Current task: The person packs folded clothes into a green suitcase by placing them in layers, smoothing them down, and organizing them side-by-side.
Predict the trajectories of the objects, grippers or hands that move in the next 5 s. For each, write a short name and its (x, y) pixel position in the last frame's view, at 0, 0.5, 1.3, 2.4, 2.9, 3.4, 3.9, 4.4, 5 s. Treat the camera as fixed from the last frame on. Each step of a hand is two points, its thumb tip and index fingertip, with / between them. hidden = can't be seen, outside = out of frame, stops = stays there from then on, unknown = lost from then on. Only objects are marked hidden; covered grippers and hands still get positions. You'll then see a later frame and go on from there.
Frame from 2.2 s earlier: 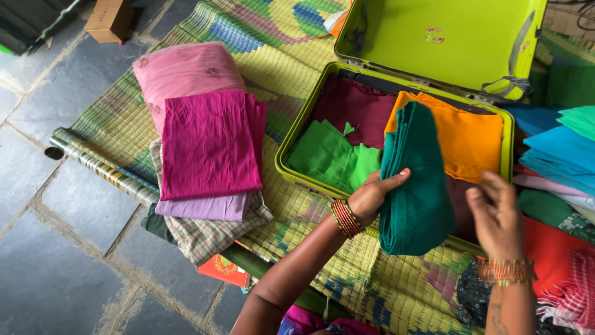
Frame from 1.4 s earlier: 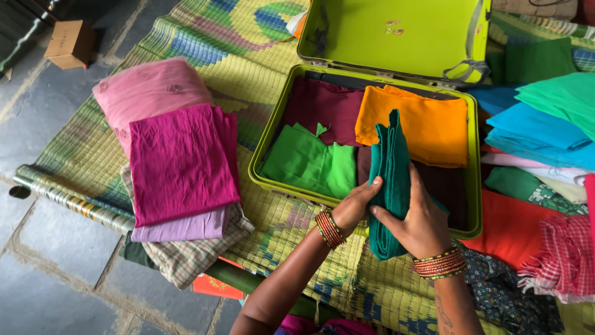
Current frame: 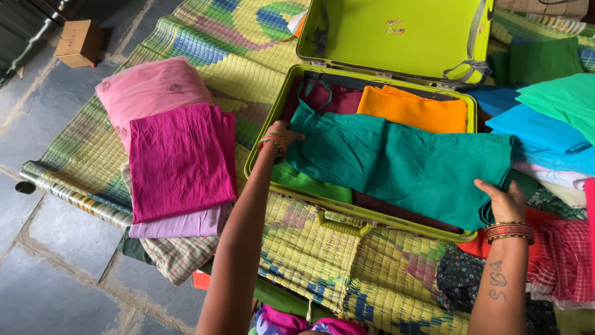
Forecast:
dark teal folded garment with drawstring: (398, 166) (416, 169) (382, 158) (350, 142) (354, 141) (331, 83) (321, 107) (348, 110) (380, 145)
left hand: (305, 134)/(288, 125) (377, 164)/(375, 144) (376, 154)/(361, 147) (319, 158)/(318, 158) (349, 146)/(333, 145) (331, 97)/(342, 83) (321, 117)/(334, 99) (344, 112)/(335, 98) (361, 156)/(341, 120)
right hand: (480, 183)/(489, 174) (476, 184)/(486, 176) (374, 173)/(388, 152) (321, 173)/(329, 149) (330, 188)/(333, 171) (342, 176)/(345, 169) (335, 182)/(337, 181) (343, 161)/(367, 139) (399, 165)/(422, 149)

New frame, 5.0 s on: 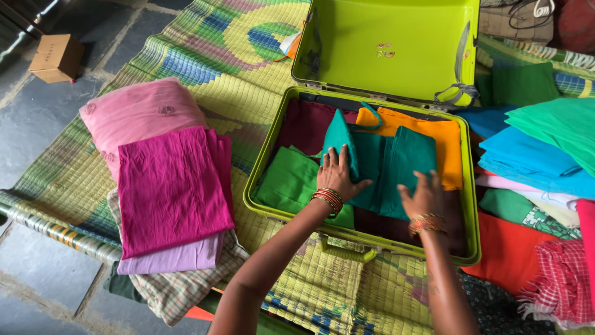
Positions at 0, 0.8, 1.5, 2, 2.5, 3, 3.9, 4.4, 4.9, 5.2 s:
dark teal folded garment with drawstring: (379, 167) (360, 166) (330, 161) (335, 162) (339, 132) (331, 140) (324, 123) stops
left hand: (361, 180)/(340, 144) (324, 166)/(302, 153) (290, 136)/(287, 143) (302, 162)/(277, 142) (298, 135)/(294, 126) (285, 121)/(280, 122) (279, 131)/(279, 127) (303, 163)/(314, 129) (296, 143)/(301, 129) (296, 146)/(300, 135)
right hand: (398, 187)/(419, 170) (388, 188)/(405, 158) (345, 144)/(355, 128) (366, 164)/(378, 160) (373, 130)/(376, 130) (373, 136)/(366, 128) (357, 142)/(358, 131) (355, 143)/(359, 127) (358, 144)/(362, 131) (350, 145)/(356, 127)

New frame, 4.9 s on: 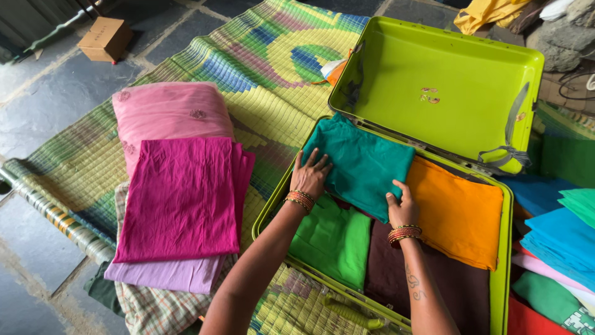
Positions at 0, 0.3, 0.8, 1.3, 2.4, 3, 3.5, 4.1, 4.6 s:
left hand: (322, 181)/(330, 167) (321, 183)/(328, 172) (322, 193)/(332, 174) (338, 194)/(348, 167) (354, 160)/(339, 143) (354, 161)/(338, 145) (366, 171)/(351, 144) (365, 181)/(367, 168) (390, 220)/(392, 198)
right hand: (387, 196)/(394, 183) (380, 197)/(390, 179) (362, 174)/(382, 153) (358, 175)/(379, 158) (378, 179)/(391, 162) (447, 206)/(472, 202) (409, 215)/(421, 198) (381, 211)/(392, 196) (445, 194)/(438, 202)

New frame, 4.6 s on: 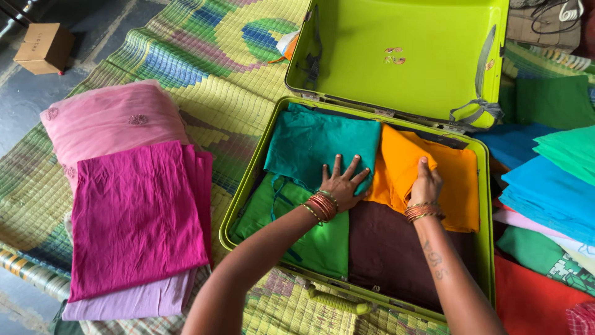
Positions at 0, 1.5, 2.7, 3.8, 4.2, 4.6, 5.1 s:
left hand: (366, 194)/(366, 170) (361, 182)/(368, 157) (338, 151)/(327, 125) (321, 207)/(318, 178) (278, 228)/(268, 212) (315, 247)/(293, 237) (325, 238)/(313, 221)
right hand: (420, 157)/(414, 166) (382, 178)/(383, 169) (357, 187)/(362, 164) (369, 233)/(369, 203) (396, 282)/(399, 270) (386, 276)/(397, 279) (407, 270)/(411, 271)

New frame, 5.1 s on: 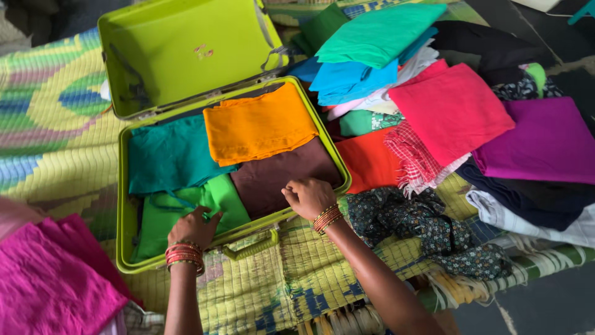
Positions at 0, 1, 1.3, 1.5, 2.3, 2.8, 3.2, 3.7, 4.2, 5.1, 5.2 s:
mint green folded cloth: (381, 34) (381, 34) (381, 34) (381, 34) outside (250, 107) (268, 150) (287, 163) (283, 167) stops
left hand: (221, 214)/(207, 210) (274, 199)/(257, 187) (294, 194)/(285, 195) (295, 192)/(286, 195) (297, 193)/(287, 200) (208, 188)/(226, 167) (232, 165)/(227, 163) (260, 185)/(239, 167) (263, 213)/(255, 167) (268, 204)/(254, 161) (268, 194)/(249, 148)
right hand: (282, 191)/(289, 191) (433, 143)/(442, 128) (422, 150)/(429, 122) (400, 103)/(401, 78) outside (283, 38)/(304, 45) (313, 128)/(313, 95) (325, 154)/(317, 137) (341, 183)/(315, 144) (332, 176)/(316, 147) (326, 174)/(307, 132)

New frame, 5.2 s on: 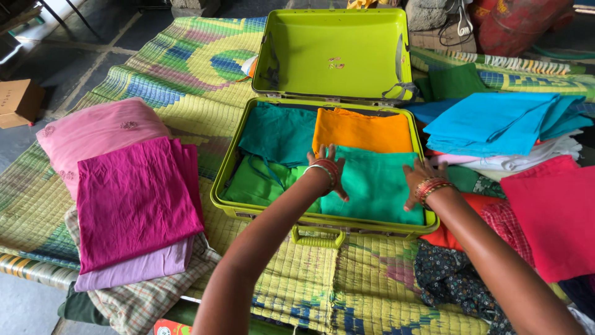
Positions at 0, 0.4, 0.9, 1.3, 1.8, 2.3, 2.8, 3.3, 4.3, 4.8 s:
bright blue folded cloth: (490, 123) (490, 123) (490, 123) (490, 123) (490, 123) (512, 121) (509, 115) (481, 67) (292, 176) (280, 176)
left hand: (344, 203)/(344, 156) (343, 207)/(346, 160) (356, 212)/(344, 160) (353, 209)/(341, 163) (353, 202)/(337, 163) (470, 161)/(464, 121) (463, 128)/(456, 120) (412, 34)/(406, 40) (268, 189)/(248, 160) (252, 189)/(245, 166)
right hand: (407, 212)/(405, 166) (404, 212)/(401, 165) (396, 211)/(395, 166) (384, 213)/(389, 197) (399, 219)/(401, 223) (392, 225)/(396, 222) (397, 227)/(396, 221) (393, 224)/(398, 225) (401, 224)/(405, 226) (400, 220)/(404, 223)

